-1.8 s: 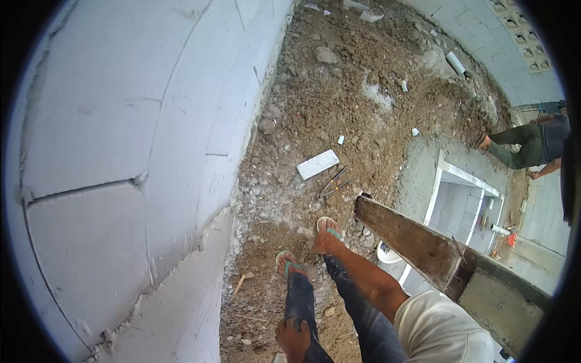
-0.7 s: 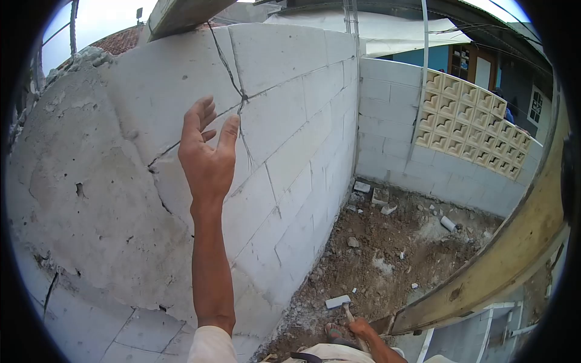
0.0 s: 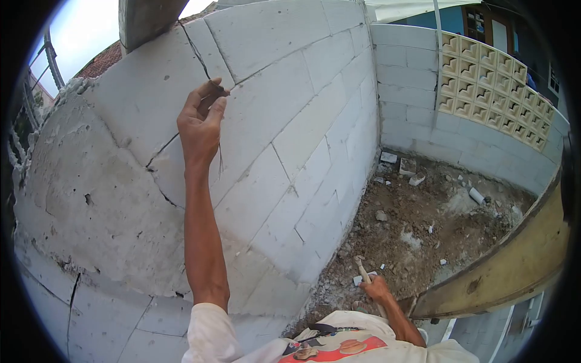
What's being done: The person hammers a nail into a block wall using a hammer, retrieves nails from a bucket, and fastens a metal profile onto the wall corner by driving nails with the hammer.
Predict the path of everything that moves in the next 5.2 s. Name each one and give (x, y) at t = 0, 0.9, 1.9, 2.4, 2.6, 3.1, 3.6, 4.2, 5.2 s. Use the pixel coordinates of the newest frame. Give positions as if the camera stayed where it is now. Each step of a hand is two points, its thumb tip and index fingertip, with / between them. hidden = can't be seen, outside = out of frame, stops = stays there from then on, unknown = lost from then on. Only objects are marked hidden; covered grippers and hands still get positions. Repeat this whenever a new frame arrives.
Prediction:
claw hammer with wooden handle: (364, 274) (309, 148) (259, 84) (288, 51) (269, 61) (248, 79) (251, 88) (277, 54) (247, 95)
left hand: (223, 99)/(218, 82) (213, 97)/(214, 85) (211, 98)/(213, 86) (212, 97)/(208, 94) (212, 101)/(210, 97) (214, 108)/(211, 101) (215, 112)/(212, 106) (213, 115)/(211, 108) (214, 119)/(211, 109)
right hand: (360, 285)/(364, 284) (309, 164)/(311, 134) (260, 99)/(257, 67) (278, 60)/(290, 13) (263, 72)/(271, 30) (254, 87)/(252, 48) (256, 102)/(249, 65) (254, 54)/(263, 12) (253, 107)/(244, 74)

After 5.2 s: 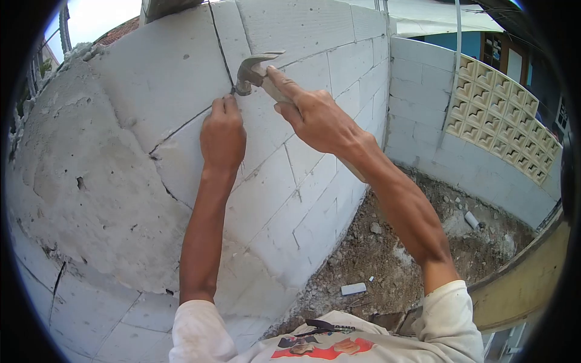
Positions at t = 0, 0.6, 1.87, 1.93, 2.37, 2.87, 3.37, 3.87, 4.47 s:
claw hammer with wooden handle: (275, 91) (328, 167) hidden hidden hidden outside outside outside outside
left hand: (231, 111)/(230, 99) (226, 104)/(218, 92) unknown
right hand: (280, 105)/(275, 67) (316, 178)/(324, 148) (354, 356)/(356, 358) (355, 359)/(356, 361) outside outside outside outside outside

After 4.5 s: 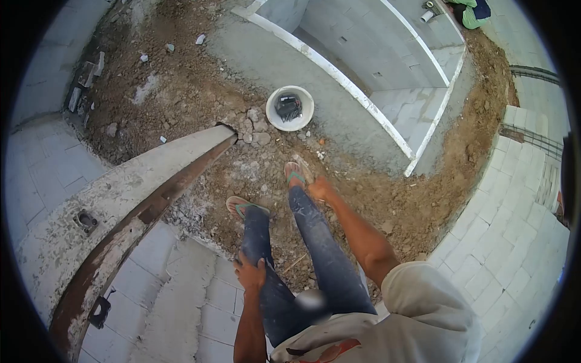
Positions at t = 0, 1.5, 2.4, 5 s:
claw hammer with wooden handle: (307, 174) (288, 120) (293, 114) (362, 297)
white plastic bucket with wire handle: (290, 108) (290, 108) (290, 108) (362, 297)
dark metal cutters with yellow bands: hidden hidden (238, 167) (395, 312)
left hand: (263, 262)/(237, 254) (214, 201)/(207, 196) (232, 199)/(231, 200) (304, 239)/(302, 220)
right hand: (307, 190)/(312, 185) (304, 128)/(300, 118) (260, 186)/(252, 174) (343, 307)/(343, 307)

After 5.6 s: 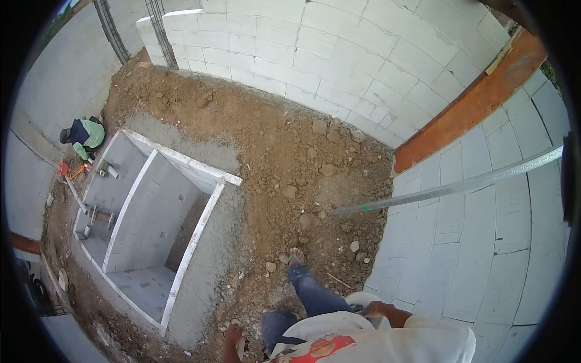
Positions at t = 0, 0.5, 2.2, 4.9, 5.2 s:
claw hammer with wooden handle: (344, 266) (378, 242) hidden hidden hidden
white plastic bucket with wire handle: (362, 303) (372, 229) outside hidden hidden
left hand: (243, 330)/(241, 328) (308, 224)/(304, 215) unknown
right hand: (359, 314)/(362, 313) (370, 241)/(370, 242) unknown

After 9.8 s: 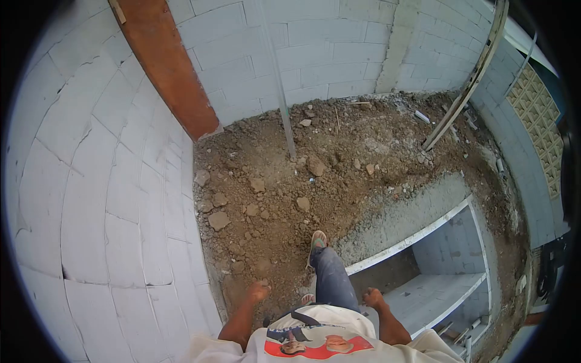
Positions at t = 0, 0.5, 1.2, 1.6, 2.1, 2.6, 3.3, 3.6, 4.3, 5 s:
claw hammer with wooden handle: hidden hidden hidden hidden hidden (72, 33) (215, 98) (241, 123) (262, 151) (261, 150)
white plastic bucket with wire handle: hidden hidden hidden hidden hidden hidden (204, 104) (233, 128) (250, 148) (251, 149)
dark metal cutters with yellow bands: hidden hidden hidden hidden hidden hidden (203, 98) (234, 124) (248, 148) (250, 150)
left hand: (269, 288)/(266, 283) (264, 235)/(263, 240) (190, 124)/(183, 124) unknown
right hand: (364, 295)/(363, 292) (338, 168)/(338, 166) (258, 32)/(263, 24) (182, 37)/(181, 28) (151, 85)/(150, 79) (179, 65)/(179, 62) (275, 110)/(276, 110) (280, 134)/(282, 133) (262, 146)/(261, 145) (263, 148)/(264, 145)

